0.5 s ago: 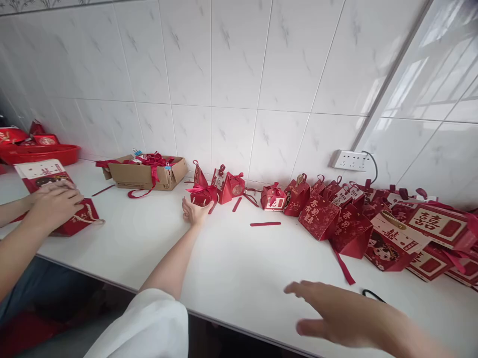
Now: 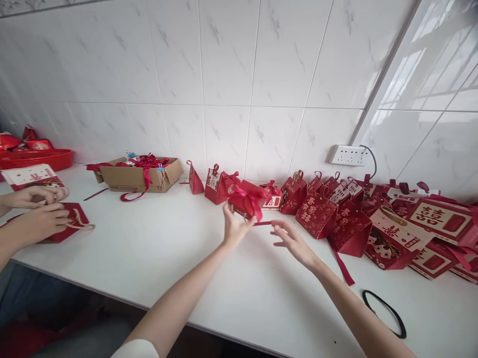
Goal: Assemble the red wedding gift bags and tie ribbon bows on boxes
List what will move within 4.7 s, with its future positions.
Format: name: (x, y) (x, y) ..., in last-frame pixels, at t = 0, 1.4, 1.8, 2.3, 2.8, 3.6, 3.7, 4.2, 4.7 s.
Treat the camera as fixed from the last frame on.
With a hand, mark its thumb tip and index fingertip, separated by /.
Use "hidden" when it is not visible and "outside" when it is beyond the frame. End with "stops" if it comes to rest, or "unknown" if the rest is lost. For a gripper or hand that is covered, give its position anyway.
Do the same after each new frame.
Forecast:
red gift box with satin ribbon bow and cord handles: (247, 200) (275, 233) (271, 231) (272, 231) (273, 230) (272, 231) stops
left hand: (252, 216)/(230, 201) (265, 222)/(256, 230) (257, 214)/(249, 226) (265, 221)/(256, 222) (274, 233)/(269, 213) (273, 231)/(261, 212) (272, 231)/(261, 214) (274, 229)/(256, 216) (274, 229)/(255, 216)
right hand: (275, 228)/(270, 227) (292, 224)/(295, 237) (290, 228)/(297, 240) (289, 226)/(294, 236) (294, 222)/(290, 229) (288, 226)/(287, 233) (285, 233)/(285, 237) (283, 249)/(287, 265) (282, 259)/(288, 275)

